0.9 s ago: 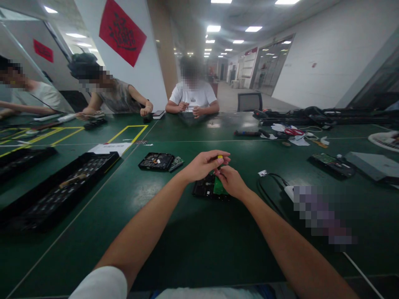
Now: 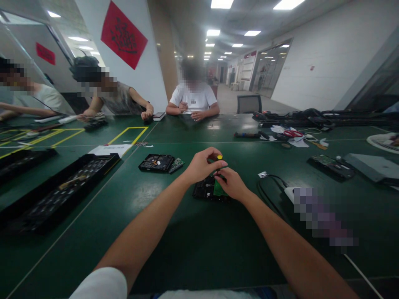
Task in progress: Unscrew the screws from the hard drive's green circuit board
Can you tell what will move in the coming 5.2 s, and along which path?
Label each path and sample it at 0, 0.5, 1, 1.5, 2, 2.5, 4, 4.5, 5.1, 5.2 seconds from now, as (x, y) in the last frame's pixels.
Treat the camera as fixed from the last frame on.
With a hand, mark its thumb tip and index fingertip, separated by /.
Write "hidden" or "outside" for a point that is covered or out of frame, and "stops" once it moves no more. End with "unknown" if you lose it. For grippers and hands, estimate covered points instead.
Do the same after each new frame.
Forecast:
left hand: (226, 164)/(222, 159) (224, 164)/(229, 161) (227, 166)/(224, 160) (227, 164)/(226, 158) (224, 160)/(228, 156) (224, 160)/(228, 155) (224, 158)/(219, 155) (219, 154)/(225, 152) (223, 157)/(218, 154) (224, 158)/(219, 152)
right hand: (218, 176)/(216, 176) (217, 176)/(215, 177) (217, 176)/(215, 175) (217, 176)/(215, 177) (218, 175)/(216, 174) (219, 173)/(218, 175) (224, 178)/(224, 180) stops

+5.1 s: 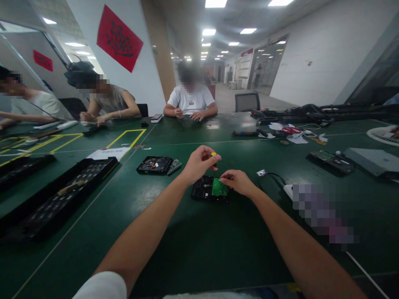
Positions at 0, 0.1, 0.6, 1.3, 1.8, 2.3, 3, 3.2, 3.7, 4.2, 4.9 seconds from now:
left hand: (219, 157)/(215, 154) (220, 158)/(215, 152) (217, 153)/(214, 154) (218, 155)/(219, 155) (218, 155)/(220, 156) (220, 157)/(221, 156) (216, 152)/(222, 154) (218, 155)/(223, 154) (219, 156)/(223, 155) (218, 155)/(217, 154) (213, 151)/(216, 154)

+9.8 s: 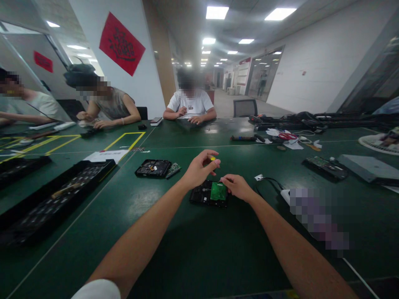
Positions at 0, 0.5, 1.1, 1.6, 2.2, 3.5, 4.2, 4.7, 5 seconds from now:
left hand: (219, 162)/(219, 156) (218, 160)/(216, 157) (217, 159)/(216, 160) (217, 158)/(214, 159) (216, 158)/(216, 158) (213, 155)/(215, 160) (214, 156)/(215, 159) (218, 159)/(218, 161) (214, 157)/(218, 160)

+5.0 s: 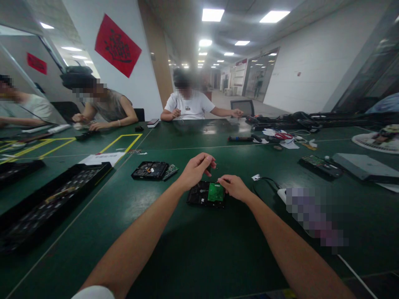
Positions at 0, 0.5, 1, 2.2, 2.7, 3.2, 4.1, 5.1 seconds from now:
left hand: (211, 158)/(215, 161) (213, 159)/(214, 161) (211, 157)/(217, 159) (215, 161)/(212, 162) (210, 158)/(215, 161) (210, 159)/(215, 161) (210, 158)/(216, 160) (217, 165)/(213, 163)
right hand: (219, 179)/(219, 185) (219, 180)/(219, 185) (219, 179)/(219, 185) (229, 171)/(227, 176) (227, 171)/(226, 176) (227, 171)/(227, 177) (222, 178)/(222, 182) (221, 180)/(219, 182)

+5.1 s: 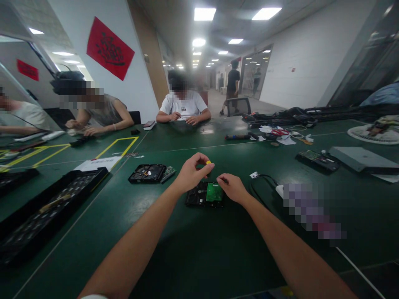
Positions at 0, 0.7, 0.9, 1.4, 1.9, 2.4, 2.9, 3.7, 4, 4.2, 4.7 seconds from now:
left hand: (213, 164)/(210, 163) (211, 162)/(208, 161) (209, 161)/(213, 163) (210, 161)/(208, 162) (205, 158)/(210, 159) (210, 161)/(209, 162) (207, 159)/(213, 160) (209, 161)/(210, 161) (210, 162)/(211, 160) (206, 157)/(211, 156) (210, 161)/(208, 160)

